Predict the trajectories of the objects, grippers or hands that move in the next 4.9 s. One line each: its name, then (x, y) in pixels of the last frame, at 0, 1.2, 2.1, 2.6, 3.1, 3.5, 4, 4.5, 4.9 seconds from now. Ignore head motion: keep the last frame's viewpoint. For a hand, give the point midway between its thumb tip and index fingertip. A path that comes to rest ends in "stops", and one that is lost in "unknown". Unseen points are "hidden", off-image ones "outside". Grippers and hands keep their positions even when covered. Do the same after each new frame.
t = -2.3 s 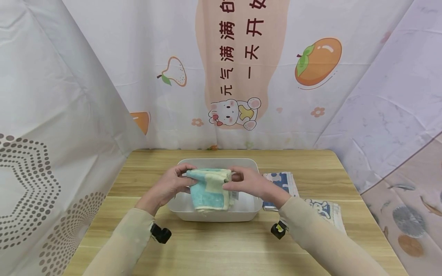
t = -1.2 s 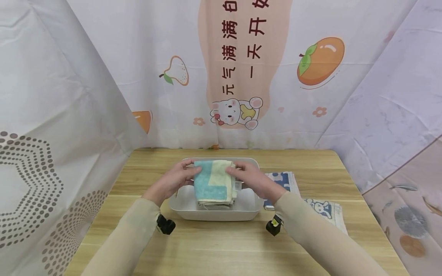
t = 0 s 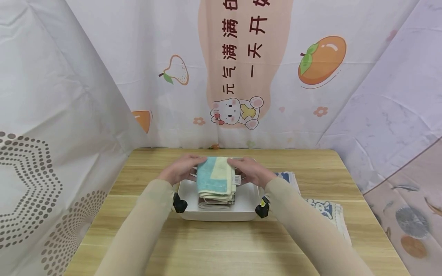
teal and pale yellow folded towel: (215, 177) (215, 183) (215, 186) stops
left hand: (205, 161) (204, 169) (201, 181) (201, 187) (201, 190) (201, 192) (201, 190) (198, 180) (189, 170)
right hand: (225, 164) (225, 171) (226, 179) (227, 180) (228, 183) (229, 184) (229, 184) (231, 179) (235, 173)

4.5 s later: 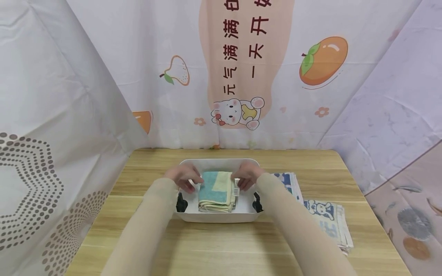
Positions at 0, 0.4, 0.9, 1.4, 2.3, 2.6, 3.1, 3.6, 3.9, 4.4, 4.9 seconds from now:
left hand: (199, 181) (190, 171) (175, 170) (176, 179) stops
right hand: (232, 180) (236, 173) (244, 167) (254, 163) (284, 167) (289, 169) (294, 172) (297, 180) (296, 182) (296, 185) (293, 188)

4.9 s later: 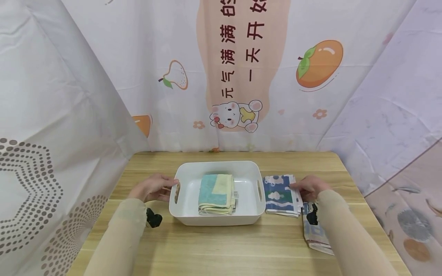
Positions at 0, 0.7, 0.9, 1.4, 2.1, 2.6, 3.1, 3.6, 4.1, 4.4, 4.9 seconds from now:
blue and green patterned folded towel: (282, 195) (281, 194) (281, 195) (282, 194) (281, 194) (282, 194) (281, 194) (281, 192) (281, 191) (283, 190) (286, 186)
right hand: (291, 190) (292, 192) (292, 192) (293, 192) (293, 191) (293, 192) (292, 192) (292, 187) (292, 184) (295, 182) (298, 178)

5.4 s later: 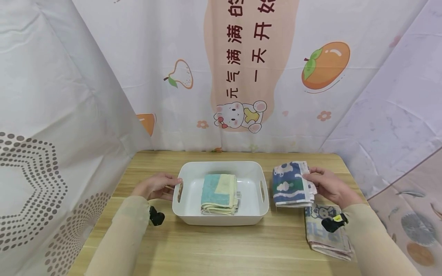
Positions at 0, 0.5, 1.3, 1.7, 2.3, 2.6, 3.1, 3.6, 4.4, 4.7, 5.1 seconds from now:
blue and green patterned folded towel: (292, 184) (292, 181) (290, 178) (288, 177) (284, 177) (282, 176) (276, 174) (270, 173) (260, 172) (259, 173) (256, 173)
left hand: (178, 184) (178, 184) (179, 184) (178, 184) (178, 183) (177, 181) (180, 161) (203, 162) (230, 165) (236, 167) (239, 169)
right hand: (305, 176) (305, 172) (303, 168) (302, 168) (298, 167) (296, 166) (290, 164) (283, 162) (273, 161) stops

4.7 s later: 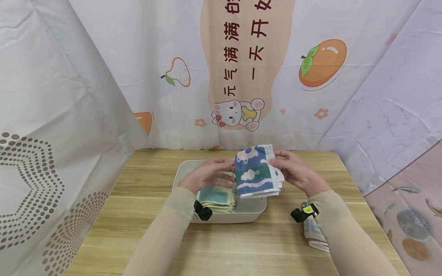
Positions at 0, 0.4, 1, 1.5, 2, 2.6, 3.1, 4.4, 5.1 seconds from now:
blue and green patterned folded towel: (256, 171) (254, 171) (248, 170) (242, 171) (234, 172) (224, 175) (220, 176) (218, 182) (218, 184)
left hand: (233, 165) (237, 167) (233, 164) (227, 162) (220, 160) (212, 161) (208, 162) (207, 170) (206, 174)
right hand: (269, 160) (267, 160) (263, 158) (256, 159) (248, 160) (237, 163) (232, 165) (230, 172) (230, 176)

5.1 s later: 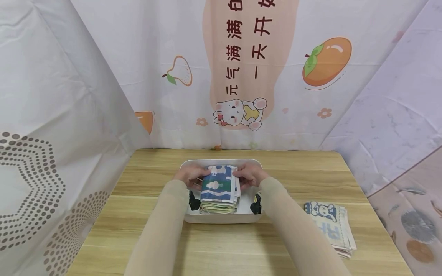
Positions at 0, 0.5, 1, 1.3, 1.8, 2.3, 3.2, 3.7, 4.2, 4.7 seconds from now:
left hand: (208, 174) (208, 176) (208, 178) (208, 178) (208, 178) (205, 177) (188, 166) (178, 170) (178, 175) (177, 177)
right hand: (232, 176) (233, 179) (233, 180) (233, 179) (233, 179) (233, 178) (239, 173) (251, 170) (257, 168) (271, 170)

